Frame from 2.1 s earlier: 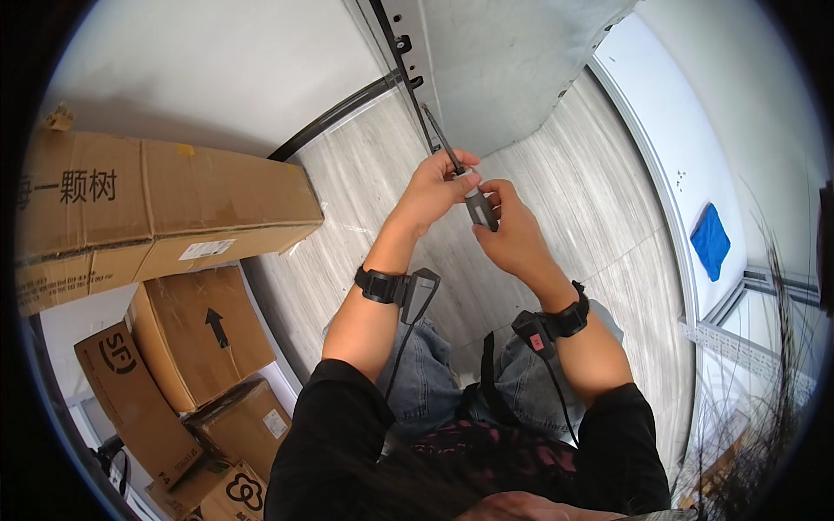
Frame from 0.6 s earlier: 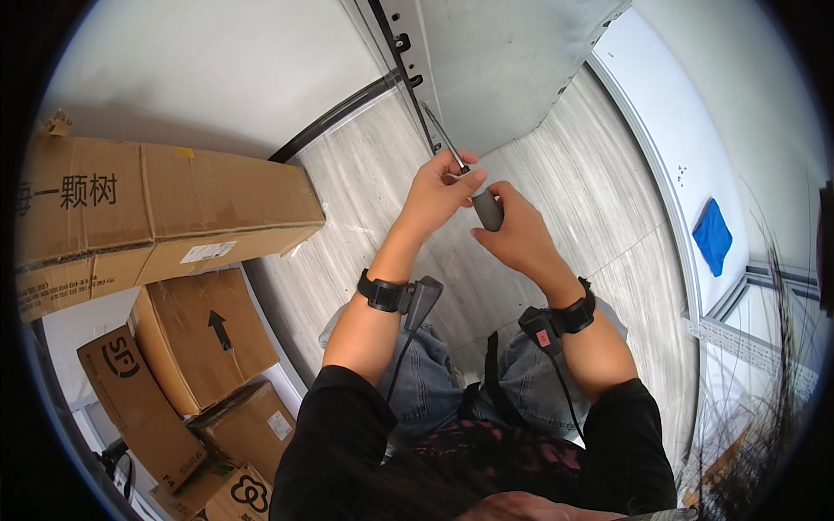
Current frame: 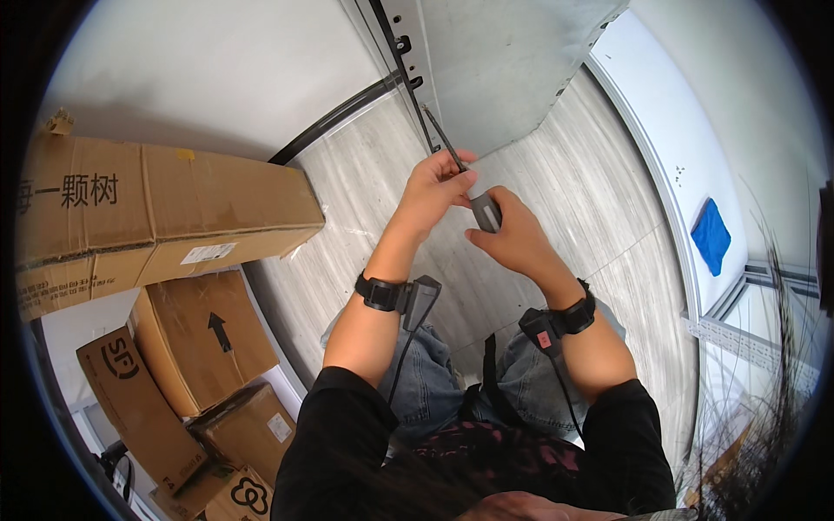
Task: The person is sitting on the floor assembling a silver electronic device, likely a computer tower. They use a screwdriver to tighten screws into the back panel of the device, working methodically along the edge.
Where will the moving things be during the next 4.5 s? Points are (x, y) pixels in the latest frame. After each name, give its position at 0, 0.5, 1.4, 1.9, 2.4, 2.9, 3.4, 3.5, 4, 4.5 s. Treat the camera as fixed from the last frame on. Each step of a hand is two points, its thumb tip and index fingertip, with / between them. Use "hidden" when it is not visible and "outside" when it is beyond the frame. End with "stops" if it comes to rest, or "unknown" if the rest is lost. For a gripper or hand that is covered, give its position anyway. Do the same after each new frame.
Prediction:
gray-handled screwdriver: (465, 173) (462, 173) (467, 175) (483, 182) (579, 194) (650, 168) (683, 229) (687, 245) (689, 246) (577, 145)
small metal screw: (424, 106) (421, 106) (420, 106) hidden hidden hidden (661, 178) (662, 171) (662, 174) hidden
left hand: (474, 174)/(476, 161) (471, 173)/(473, 157) (427, 109)/(426, 136) (434, 120)/(438, 134) (511, 131)/(520, 135) (617, 167)/(617, 170) (661, 179)/(658, 177) (663, 172)/(660, 170) (652, 171)/(650, 166) (563, 142)/(568, 141)
right hand: (476, 232)/(489, 199) (472, 232)/(483, 201) (480, 219)/(489, 199) (499, 222)/(511, 201) (589, 233)/(601, 215) (640, 194)/(653, 193) (673, 250)/(684, 250) (677, 263)/(687, 264) (678, 263)/(687, 266) (584, 182)/(597, 170)

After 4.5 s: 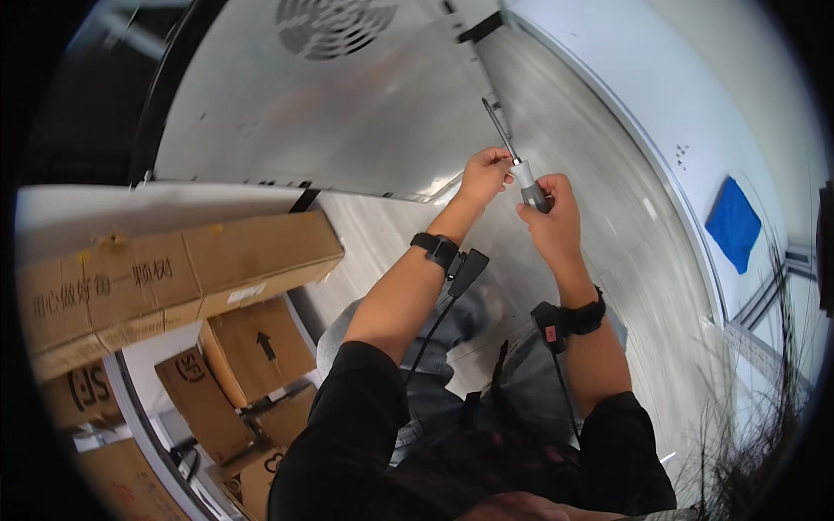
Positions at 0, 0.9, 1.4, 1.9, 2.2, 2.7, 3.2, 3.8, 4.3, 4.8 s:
gray-handled screwdriver: (517, 163) (416, 227) (420, 229) (417, 226) (418, 225) (419, 225) (420, 224) (422, 225) stops
left hand: (507, 161)/(516, 156) (394, 197)/(406, 193) (396, 198)/(402, 190) (394, 196)/(402, 188) (394, 196)/(402, 188) (394, 195)/(401, 188) (402, 196)/(409, 202) (410, 201)/(415, 206) (420, 210)/(421, 209) (430, 227)/(429, 221)
right hand: (521, 205)/(537, 188) (423, 258)/(435, 246) (427, 258)/(439, 245) (427, 256)/(438, 244) (427, 255)/(438, 243) (428, 255)/(438, 243) (435, 258)/(442, 235) (444, 259)/(444, 237) (443, 266)/(449, 245) (448, 263)/(454, 245)

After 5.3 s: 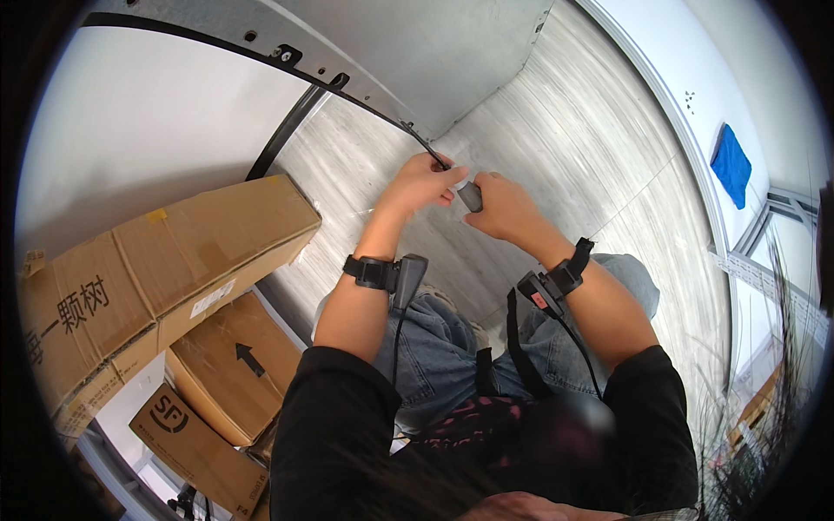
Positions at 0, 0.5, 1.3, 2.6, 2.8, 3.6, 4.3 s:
gray-handled screwdriver: (451, 173) (450, 174) (448, 175) (472, 175) (505, 171) (669, 108) (699, 183)
small metal screw: (403, 122) (403, 122) (403, 122) (429, 126) (464, 118) (594, 89) (649, 84)
left hand: (462, 175)/(454, 171) (465, 174)/(458, 172) (460, 169)/(454, 165) (422, 123)/(436, 122) (457, 112)/(466, 114) (628, 54)/(627, 54) (649, 89)/(645, 83)
right hand: (474, 215)/(480, 193) (470, 220)/(478, 195) (470, 227)/(476, 206) (500, 224)/(499, 196) (535, 219)/(529, 194) (669, 147)/(661, 140) (695, 212)/(691, 207)

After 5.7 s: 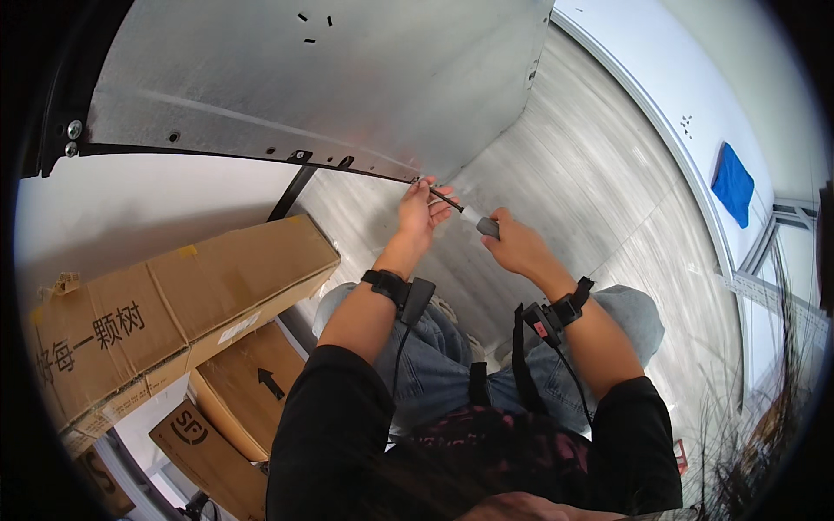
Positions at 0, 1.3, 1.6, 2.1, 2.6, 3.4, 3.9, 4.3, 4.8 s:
left hand: (422, 182)/(435, 180) (436, 185)/(439, 180) (436, 185)/(440, 179) (435, 184)/(439, 178) (438, 183)/(441, 178) (442, 183)/(443, 186) (448, 186)/(448, 189) stops

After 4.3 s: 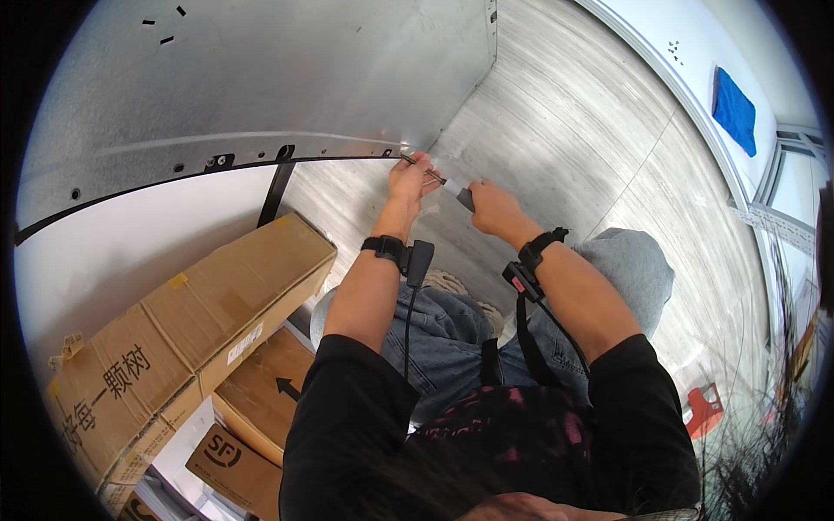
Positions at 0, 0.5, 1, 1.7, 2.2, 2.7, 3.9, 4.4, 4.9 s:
gray-handled screwdriver: (446, 182) (447, 182) (448, 179) (447, 183) (448, 181) (446, 182) (449, 181) (458, 180) (501, 167)
small metal screw: (400, 155) hidden hidden hidden hidden (403, 156) (408, 154) (417, 154) (466, 127)
left hand: (426, 156)/(426, 158) (428, 158)/(427, 159) (431, 160)/(428, 163) (431, 162)/(430, 164) (432, 160)/(432, 162) (433, 160)/(433, 167) (406, 151)/(419, 155) (415, 149)/(427, 152) (465, 118)/(471, 125)
right hand: (480, 212)/(474, 192) (476, 210)/(475, 192) (476, 208)/(475, 190) (473, 205)/(471, 192) (474, 207)/(472, 191) (475, 207)/(477, 195) (480, 205)/(479, 192) (486, 207)/(488, 186) (522, 203)/(530, 185)

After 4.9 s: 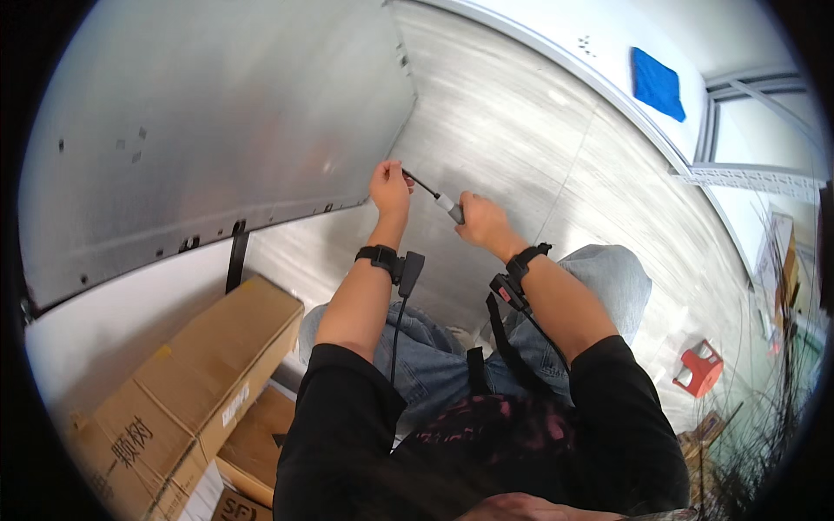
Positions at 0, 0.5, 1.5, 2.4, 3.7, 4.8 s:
gray-handled screwdriver: (438, 197) (505, 151) (619, 142) (452, 125) (453, 91) (444, 88)
small metal screw: (399, 167) (461, 118) (551, 46) hidden hidden hidden
left hand: (396, 159)/(403, 164) (455, 111)/(460, 119) (552, 46)/(549, 45) (422, 112)/(428, 105) (407, 69)/(412, 68) (401, 64)/(410, 64)
right hand: (464, 226)/(469, 207) (536, 181)/(531, 169) (627, 169)/(630, 166) (492, 148)/(490, 141) (489, 113)/(490, 101) (479, 113)/(479, 102)

